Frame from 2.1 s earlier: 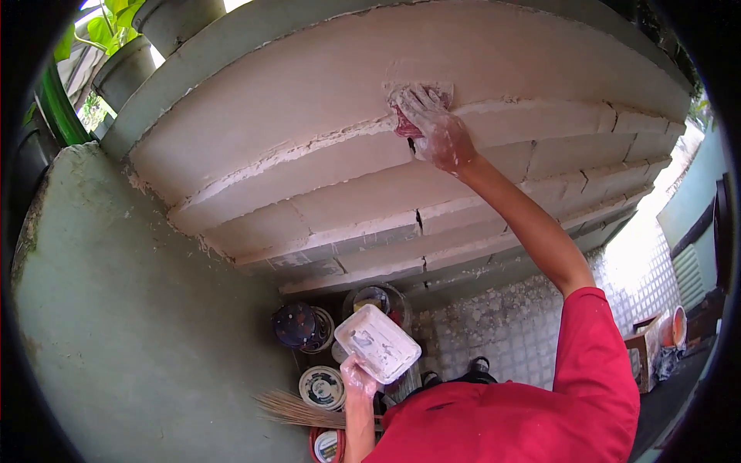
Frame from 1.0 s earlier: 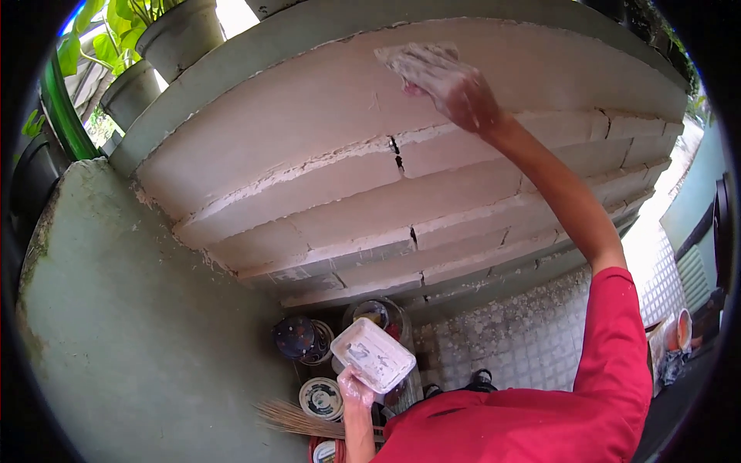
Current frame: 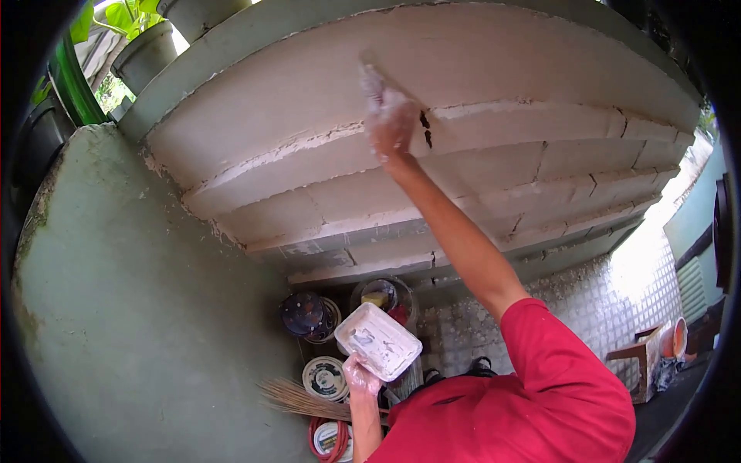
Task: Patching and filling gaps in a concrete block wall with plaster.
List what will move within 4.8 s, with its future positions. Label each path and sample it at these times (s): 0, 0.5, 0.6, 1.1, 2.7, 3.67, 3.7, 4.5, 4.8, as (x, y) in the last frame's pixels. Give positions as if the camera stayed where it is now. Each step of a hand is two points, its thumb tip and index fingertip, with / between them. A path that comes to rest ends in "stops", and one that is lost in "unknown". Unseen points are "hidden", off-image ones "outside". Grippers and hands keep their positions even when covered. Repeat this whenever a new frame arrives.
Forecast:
red plaster-covered scraper: (374, 83) (409, 116) (401, 125) (372, 115) (395, 111) (470, 70) (464, 68) (416, 54) (329, 82)
white rectangular plastic tray: (377, 341) (379, 344) (382, 342) (385, 342) (370, 358) (369, 356) (367, 357) (356, 347) (368, 343)
left hand: (363, 357)/(367, 334) (364, 360)/(369, 335) (365, 359)/(371, 334) (368, 358)/(375, 335) (357, 378)/(358, 352) (355, 375)/(356, 349) (353, 376)/(354, 350) (343, 366)/(345, 338) (353, 363)/(356, 335)
right hand: (369, 81)/(376, 85) (438, 106)/(431, 105) (423, 118)/(417, 115) (386, 101)/(374, 105) (399, 98)/(390, 103) (468, 66)/(472, 61) (456, 65)/(460, 60) (406, 48)/(410, 43) (336, 96)/(333, 82)

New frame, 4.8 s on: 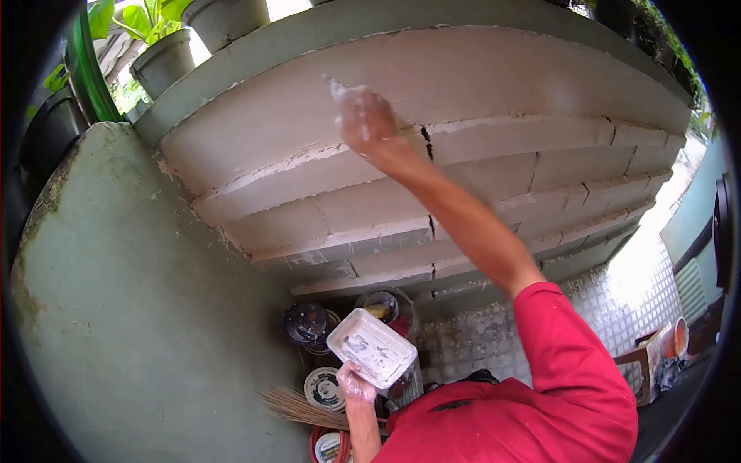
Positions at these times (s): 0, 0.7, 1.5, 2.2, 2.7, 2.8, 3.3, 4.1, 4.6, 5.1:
red plaster-covered scraper: (340, 96) (469, 60) (442, 93) (352, 73) (342, 87) (327, 70) (303, 87) (428, 72) (301, 92) (377, 109)
white rectangular plastic tray: (372, 348) (347, 358) (359, 351) (353, 352) (353, 352) (355, 350) (348, 360) (348, 362) (346, 363) (349, 369)
left hand: (357, 368)/(360, 341) (335, 375)/(335, 350) (346, 371)/(348, 344) (342, 371)/(343, 346) (342, 369)/(343, 346) (342, 368)/(344, 346) (336, 378)/(336, 355) (336, 379)/(336, 354) (334, 382)/(334, 356) (337, 387)/(336, 360)
right hand: (347, 109)/(344, 96) (465, 54)/(464, 38) (434, 90)/(434, 83) (339, 94)/(329, 72) (339, 113)/(324, 92) (327, 102)/(314, 79) (303, 130)/(292, 109) (418, 57)/(422, 51) (298, 94)/(297, 83) (366, 106)/(368, 94)

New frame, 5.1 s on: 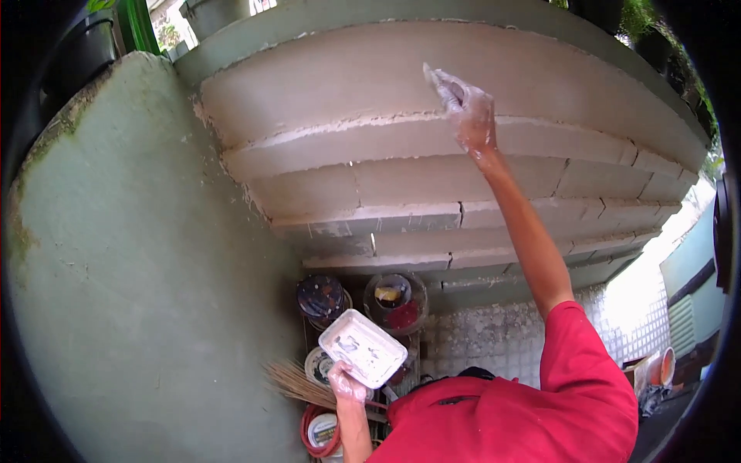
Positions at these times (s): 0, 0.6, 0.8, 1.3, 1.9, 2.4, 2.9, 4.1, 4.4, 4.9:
red plaster-covered scraper: (442, 87) (421, 121) (410, 121) (383, 94) (389, 110) (364, 121) (343, 64) (386, 91) (322, 102) (415, 81)
white rectangular plastic tray: (362, 348) (365, 345) (365, 345) (362, 349) (360, 356) (357, 363) (353, 362) (353, 356) (350, 355) (358, 347)
left hand: (348, 367)/(349, 338) (350, 364)/(350, 335) (350, 365)/(350, 335) (348, 369)/(348, 340) (347, 376)/(346, 347) (345, 383)/(344, 354) (341, 382)/(337, 353) (341, 376)/(338, 348) (339, 375)/(336, 346) (344, 367)/(342, 339)
right hand: (434, 81)/(434, 72) (445, 113)/(432, 112) (431, 115)/(421, 117) (392, 76)/(381, 79) (400, 96)/(390, 95) (366, 107)/(356, 108) (361, 51)/(353, 56) (386, 102)/(387, 95) (335, 112)/(333, 105) (411, 91)/(413, 99)

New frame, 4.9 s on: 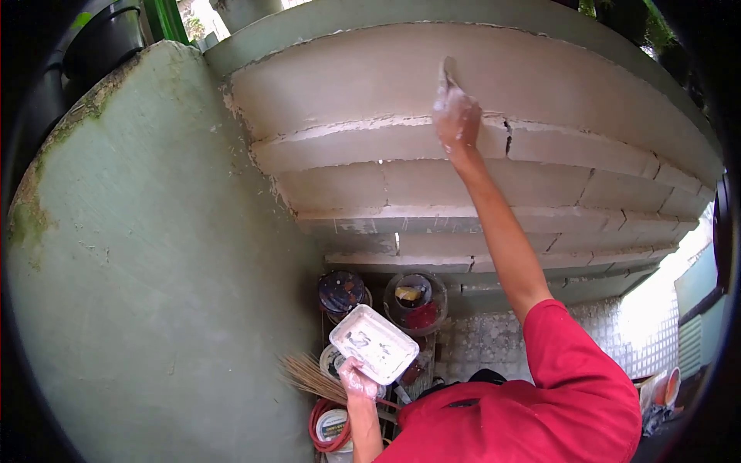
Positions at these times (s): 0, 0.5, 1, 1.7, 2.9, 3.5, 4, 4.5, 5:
red plaster-covered scraper: (446, 81) (407, 67) (341, 85) (337, 66) (324, 105) (390, 71) (302, 81) (356, 57) (288, 99)
white rectangular plastic tray: (374, 344) (375, 346) (370, 346) (368, 349) (369, 348) (368, 351) (364, 353) (371, 353) (364, 360)
left hand: (358, 363)/(358, 335) (359, 365)/(359, 336) (356, 365)/(355, 337) (355, 368)/(354, 340) (357, 370)/(356, 342) (354, 371)/(354, 343) (351, 373)/(352, 345) (355, 373)/(358, 346) (351, 381)/(352, 353)
right hand: (442, 90)/(443, 98) (408, 71)/(407, 68) (347, 89)/(346, 83) (334, 91)/(339, 81) (306, 129)/(315, 123) (381, 80)/(387, 73) (310, 92)/(310, 75) (355, 72)/(360, 59) (286, 108)/(286, 102)

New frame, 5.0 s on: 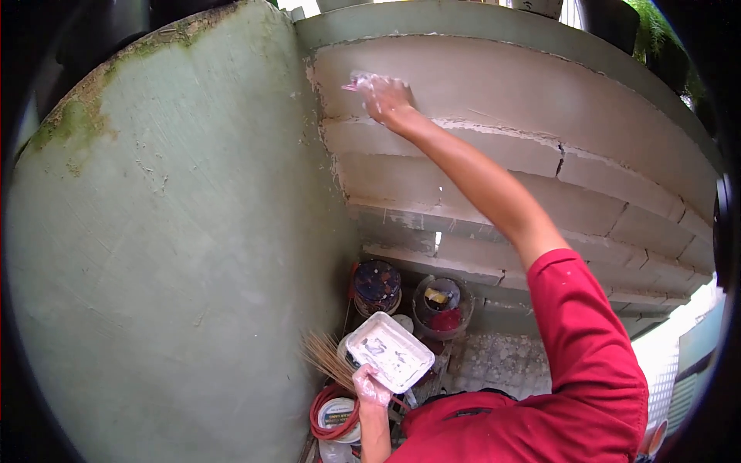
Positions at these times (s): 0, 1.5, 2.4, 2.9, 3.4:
red plaster-covered scraper: (366, 82) (376, 63) (489, 92) (480, 127) (510, 109)
white rectangular plastic tray: (390, 352) (387, 355) (396, 345) (402, 342) (402, 335)
left hand: (373, 371)/(378, 343) (375, 374)/(376, 348) (381, 361)/(384, 335) (385, 358)/(389, 332) (383, 351)/(387, 324)
right hand: (364, 90)/(364, 85) (384, 89)/(389, 87) (495, 111)/(489, 97) (495, 135)/(491, 125) (507, 117)/(512, 122)

